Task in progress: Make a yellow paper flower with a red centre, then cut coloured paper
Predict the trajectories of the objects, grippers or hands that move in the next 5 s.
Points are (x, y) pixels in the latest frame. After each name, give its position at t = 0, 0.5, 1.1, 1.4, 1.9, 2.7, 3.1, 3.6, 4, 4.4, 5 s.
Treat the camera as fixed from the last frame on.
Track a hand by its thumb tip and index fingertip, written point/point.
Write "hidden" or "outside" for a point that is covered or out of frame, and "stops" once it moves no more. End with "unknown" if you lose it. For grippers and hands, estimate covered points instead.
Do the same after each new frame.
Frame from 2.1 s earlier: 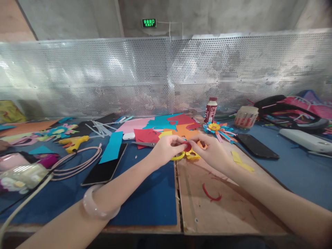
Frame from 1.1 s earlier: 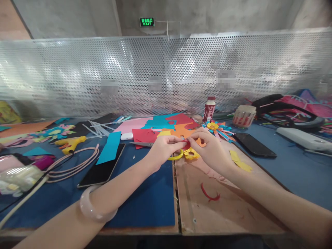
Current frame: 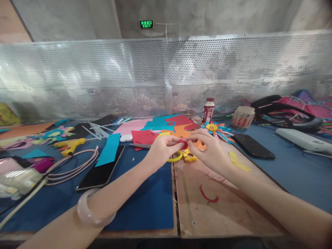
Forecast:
small red paper circle: (184, 145) (185, 147) (184, 148) (185, 150) (185, 152) (183, 151) (181, 149) (177, 146) (183, 149) (184, 150) (181, 145)
left hand: (187, 144)/(186, 144) (187, 148)/(187, 146) (187, 149)/(184, 146) (187, 150)/(185, 148) (188, 153)/(185, 150) (186, 151)/(184, 148) (185, 145)/(184, 145) (180, 141)/(180, 145) (184, 146)/(182, 146) (185, 147)/(184, 148) (180, 141)/(180, 143)
right hand: (189, 143)/(187, 144) (189, 144)/(188, 148) (187, 145)/(186, 148) (188, 146)/(187, 151) (189, 148)/(189, 152) (190, 145)/(189, 149) (189, 145)/(188, 148) (188, 147)/(187, 150) (192, 141)/(190, 143) (192, 143)/(190, 145) (195, 141)/(193, 142)

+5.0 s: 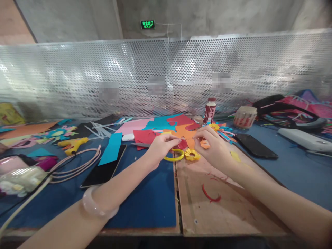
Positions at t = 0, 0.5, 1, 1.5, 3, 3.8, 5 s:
small red paper circle: (183, 145) (191, 150) (185, 147) (179, 141) (179, 144) (184, 146) (183, 147)
curved red paper scrap: (209, 197) (209, 197) (209, 197) (209, 197) hidden (227, 175) hidden
left hand: (182, 140)/(182, 142) (189, 148)/(187, 146) (189, 146)/(187, 148) (182, 138)/(182, 140) (182, 140)/(182, 141) (185, 142)/(185, 144) (185, 142)/(184, 147)
right hand: (197, 140)/(195, 142) (197, 140)/(195, 140) (198, 138)/(196, 139) (201, 137)/(199, 139) (225, 230)/(200, 182) (214, 159)/(210, 158) (193, 144)/(192, 149)

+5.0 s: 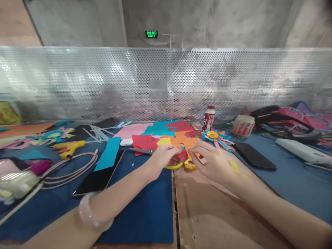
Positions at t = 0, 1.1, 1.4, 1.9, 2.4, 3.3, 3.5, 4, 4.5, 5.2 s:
small red paper circle: (183, 155) (177, 149) (179, 152) (181, 154) (185, 154) stops
left hand: (184, 151)/(184, 156) (180, 145)/(184, 148) (185, 148)/(186, 152) (184, 150)/(185, 152) (188, 154)/(184, 151) (190, 155)/(188, 157) stops

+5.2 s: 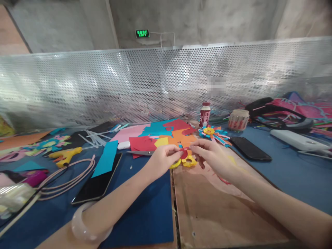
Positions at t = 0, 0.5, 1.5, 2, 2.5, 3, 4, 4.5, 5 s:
small red paper circle: (184, 154) (185, 158) (183, 157) (182, 157) (180, 154) (180, 153) (150, 167) outside hidden
yellow hot glue gun: (66, 155) (66, 155) (66, 155) (66, 155) (66, 155) (66, 155) (66, 155) (52, 139) (33, 116)
left hand: (185, 153)/(185, 158) (185, 155)/(186, 161) (183, 154)/(183, 161) (182, 154)/(181, 161) (179, 152)/(180, 158) (179, 149)/(181, 154) (151, 162)/(150, 169) outside unknown
right hand: (191, 148)/(192, 155) (189, 152)/(187, 157) (191, 151)/(191, 155) (193, 151)/(193, 155) (193, 151)/(195, 156) (200, 154)/(203, 159) (172, 142)/(171, 142) unknown

